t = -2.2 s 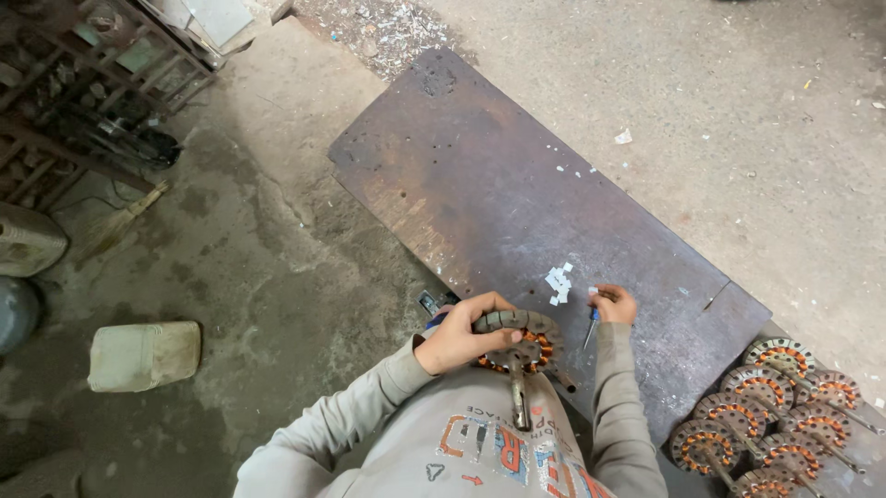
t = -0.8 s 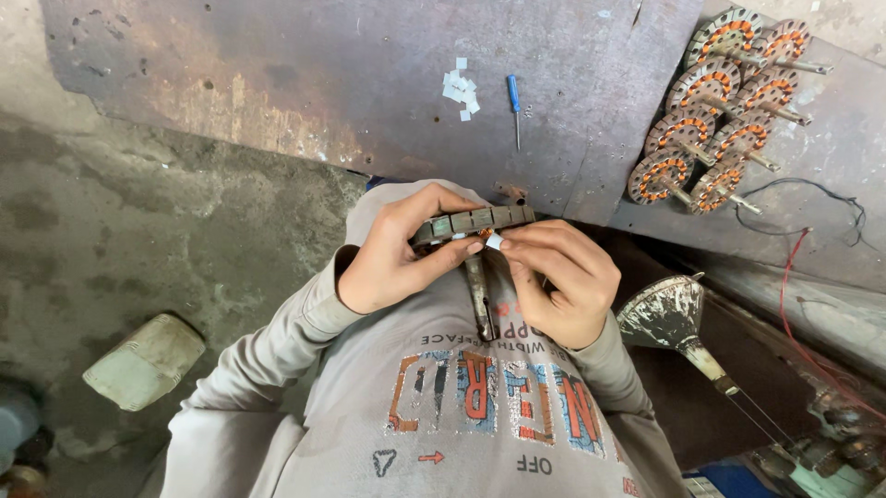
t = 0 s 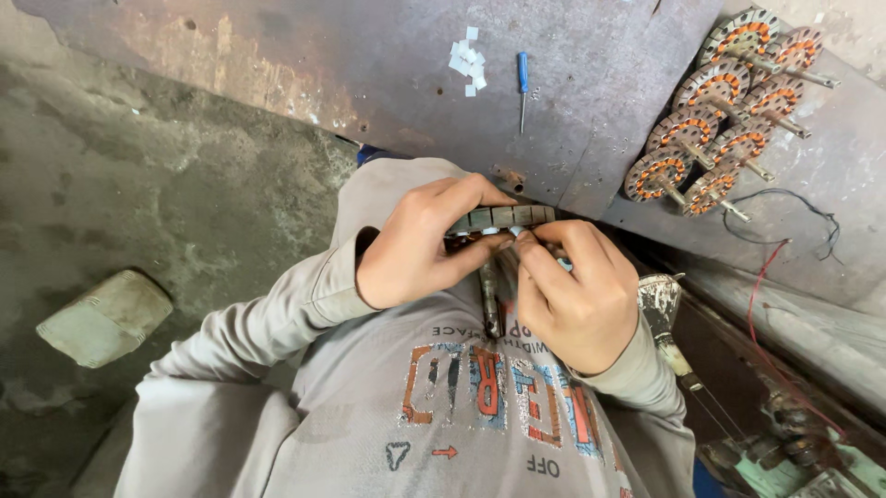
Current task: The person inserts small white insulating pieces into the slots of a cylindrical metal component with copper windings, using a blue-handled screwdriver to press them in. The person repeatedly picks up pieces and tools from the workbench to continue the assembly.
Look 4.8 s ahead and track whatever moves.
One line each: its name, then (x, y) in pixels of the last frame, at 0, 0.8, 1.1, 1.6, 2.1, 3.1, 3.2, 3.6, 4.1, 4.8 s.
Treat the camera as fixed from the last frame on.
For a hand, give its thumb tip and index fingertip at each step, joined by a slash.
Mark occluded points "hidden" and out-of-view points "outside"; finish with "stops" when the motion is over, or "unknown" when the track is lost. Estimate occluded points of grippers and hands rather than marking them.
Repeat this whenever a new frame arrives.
round metal stator with copper windings and shaft: (496, 221) (503, 224) (503, 220) (511, 257) (522, 271) (482, 210) (482, 211) (489, 210) (483, 202) (510, 208)
blue-handled screwdriver: (523, 89) (523, 89) (523, 89) (523, 89) (523, 89) (523, 89) (523, 89) (523, 89) (530, 91) (698, 175)
left hand: (490, 244)/(503, 209) (504, 246)/(503, 210) (495, 261)/(510, 206) (515, 286)/(514, 240) (526, 337)/(529, 287) (472, 228)/(482, 196) (474, 230)/(482, 201) (483, 233)/(483, 200) (484, 214)/(478, 177) (510, 227)/(506, 184)
right hand: (533, 259)/(525, 240) (536, 258)/(534, 244) (524, 261)/(518, 234) (505, 300)/(538, 221) (505, 375)/(602, 300) (498, 237)/(509, 220) (503, 237)/(507, 223) (512, 240)/(516, 224) (510, 93)/(544, 91) (649, 170)/(695, 156)

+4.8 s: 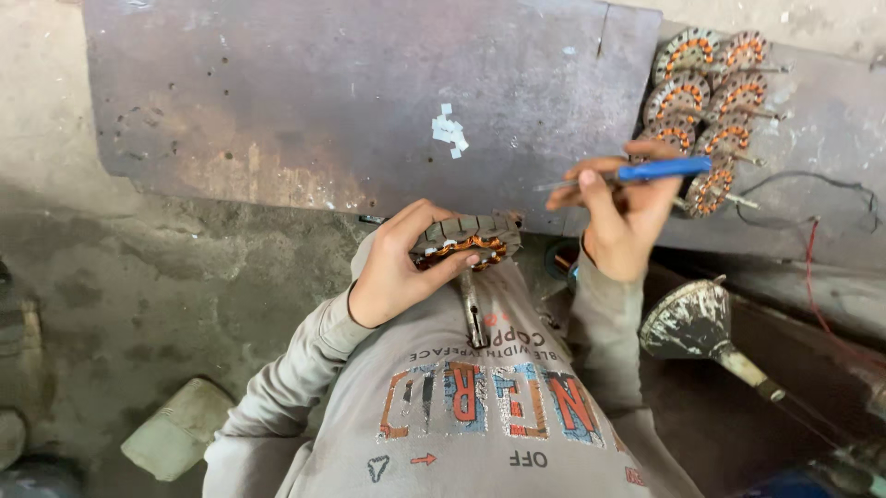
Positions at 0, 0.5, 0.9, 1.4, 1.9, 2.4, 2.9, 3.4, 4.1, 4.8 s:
round metal stator with copper windings and shaft: (465, 242) (512, 277) (533, 282) (529, 282) (520, 279) (518, 284) (512, 280) (504, 274) (424, 265) (430, 241)
blue-handled screwdriver: (630, 173) (596, 266) (620, 312) (620, 298) (609, 291) (596, 289) (598, 287) (602, 280) (537, 172) (532, 162)
left hand: (471, 258)/(456, 224) (523, 296)/(523, 256) (539, 299)/(545, 270) (540, 299)/(542, 268) (530, 299)/(530, 265) (525, 301)/(534, 268) (527, 299)/(526, 265) (510, 288)/(509, 262) (425, 276)/(407, 260) (435, 251)/(418, 235)
right hand: (591, 180)/(628, 158) (561, 270)/(587, 253) (579, 299)/(616, 302) (576, 294)/(614, 289) (571, 287)/(605, 275) (571, 287)/(580, 290) (555, 288)/(581, 283) (579, 271)/(605, 270) (493, 153)/(503, 132) (492, 136)/(492, 129)

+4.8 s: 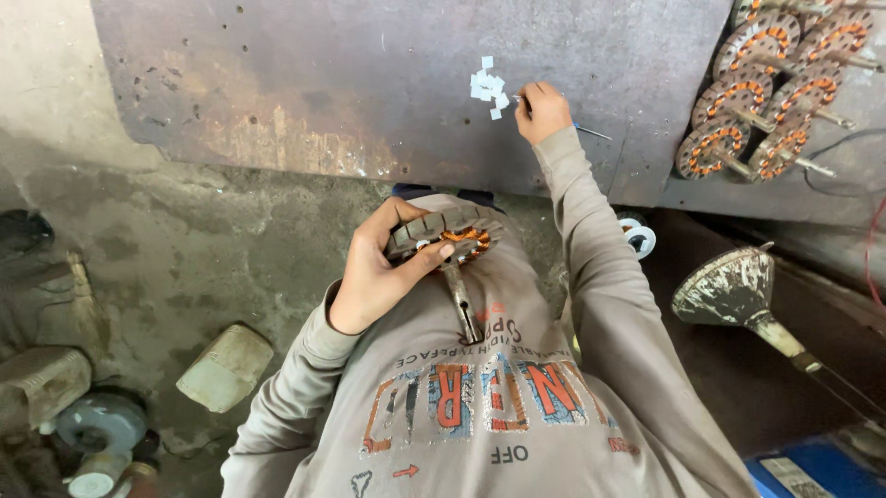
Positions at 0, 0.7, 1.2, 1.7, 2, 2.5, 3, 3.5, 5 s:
round metal stator with copper windings and shaft: (442, 237) (505, 250) (501, 253) (498, 253) (498, 253) (500, 255) (530, 304) (536, 309) (495, 254)
blue-handled screwdriver: (572, 126) (572, 126) (572, 126) (572, 126) (572, 126) (572, 126) (572, 126) (572, 126) (652, 265)
small white insulating piece: (516, 98) (536, 265) (521, 265) (518, 263) (517, 264) (515, 259) (526, 290) (539, 328) hidden
left hand: (446, 248)/(429, 229) (503, 267)/(507, 242) (502, 270)/(505, 246) (502, 272)/(509, 243) (500, 273)/(505, 244) (496, 283)/(506, 244) (519, 352)/(523, 306) (522, 356)/(533, 310) (503, 273)/(505, 237)
right hand: (519, 100)/(520, 92) (549, 274)/(553, 262) (536, 285)/(534, 268) (540, 282)/(530, 265) (543, 285)/(527, 266) (520, 290)/(516, 262) (523, 378)/(561, 290) (514, 380)/(571, 303) (676, 252)/(729, 222)

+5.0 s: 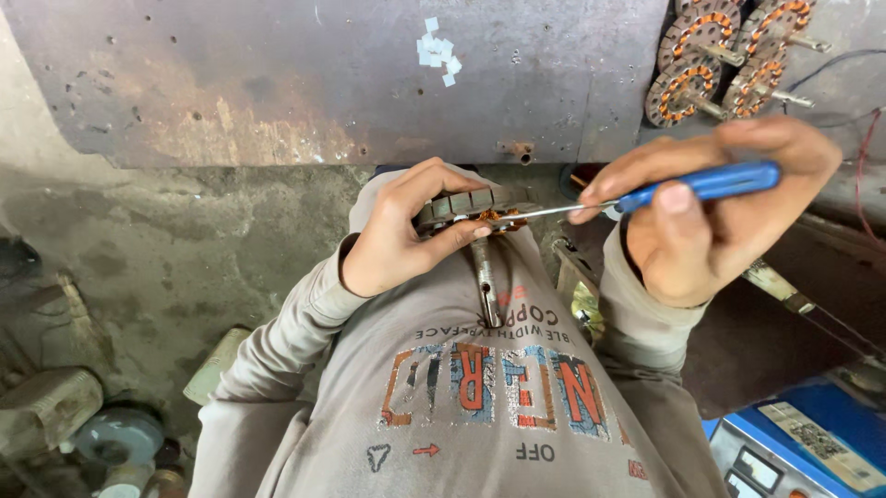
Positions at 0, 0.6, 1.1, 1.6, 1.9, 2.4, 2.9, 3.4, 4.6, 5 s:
round metal stator with copper windings and shaft: (471, 212) (475, 221) (465, 218) (473, 219) (453, 217) (419, 212) (375, 190) (381, 183) (459, 208) (456, 209)
blue-handled screwdriver: (637, 199) (514, 225) (597, 207) (517, 222) (424, 245) (528, 52) (473, 46) stops
small white insulating piece: (431, 24) (431, 24) (431, 24) (431, 24) (431, 24) (431, 24) (431, 24) (437, 4) (477, 218) (470, 217)
left hand: (482, 232)/(479, 193) (486, 242)/(477, 206) (481, 235)/(465, 206) (484, 239)/(468, 207) (472, 225)/(459, 209) (427, 230)/(407, 206) (381, 202)/(356, 194) (384, 196)/(359, 187) (455, 231)/(457, 200) (454, 230)/(456, 200)
right hand: (663, 181)/(721, 139) (540, 212)/(561, 175) (697, 196)/(749, 150) (532, 198)/(554, 135) (444, 259)/(382, 214) (526, 39)/(543, 8) (436, 19)/(427, 0) (436, 9)/outside (503, 235)/(495, 224) (489, 235)/(485, 225)

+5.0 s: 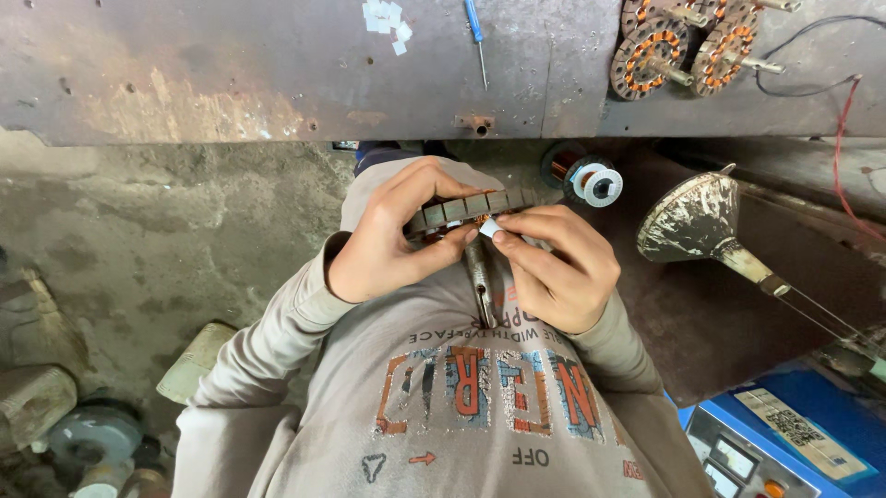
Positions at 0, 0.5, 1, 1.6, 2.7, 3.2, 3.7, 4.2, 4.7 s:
round metal stator with copper windings and shaft: (468, 214) (471, 223) (478, 222) (490, 260) (477, 273) (478, 271) (455, 213) (441, 194) (437, 213)
small white insulating piece: (489, 227) (483, 230) (482, 230) hidden (477, 321) (474, 313) hidden hidden hidden
left hand: (465, 236)/(469, 205) (464, 245)/(475, 212) (464, 259)/(477, 203) (489, 305)/(478, 257) (476, 325)/(467, 294) (467, 327)/(461, 293) (448, 239)/(456, 189) (445, 202)/(435, 158) (453, 211)/(439, 162)
right hand: (501, 241)/(499, 232) (511, 266)/(491, 237) (487, 268)/(481, 246) (476, 314)/(516, 234) (459, 362)/(576, 319) (455, 361)/(574, 309) (458, 243)/(509, 201) (473, 197)/(490, 158) (498, 29)/(511, 39)

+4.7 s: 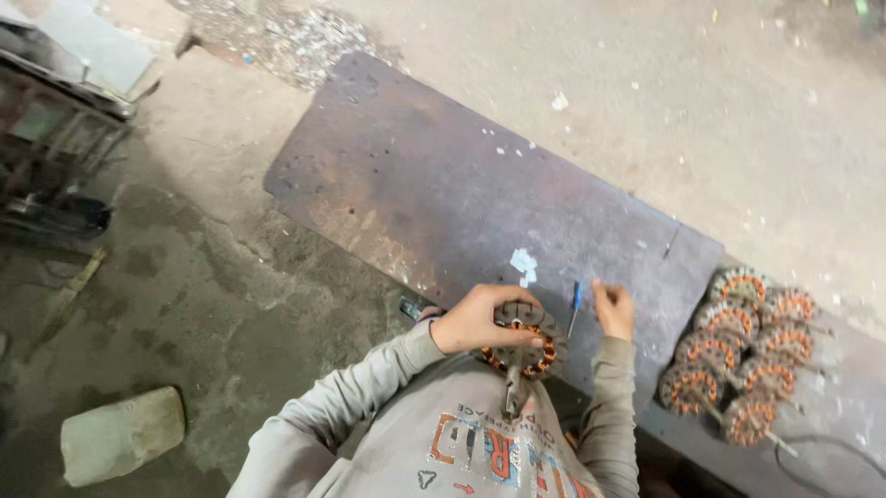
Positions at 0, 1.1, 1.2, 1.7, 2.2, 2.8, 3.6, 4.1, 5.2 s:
round metal stator with copper windings and shaft: (519, 339) (524, 317) (528, 321) (540, 337) (533, 332) (531, 329) (532, 330) (536, 333) (539, 335)
blue-handled screwdriver: (574, 307) (671, 311) (687, 366) (615, 376) (578, 375) (565, 350) (564, 353) (570, 357) (563, 362)
right hand: (589, 265)/(591, 276) (660, 302)/(692, 302) (681, 358)/(721, 362) (619, 386)/(640, 382) (576, 383)/(596, 382) (561, 358)/(569, 352) (562, 360)/(570, 351) (570, 359)/(577, 356) (557, 361)/(572, 366)

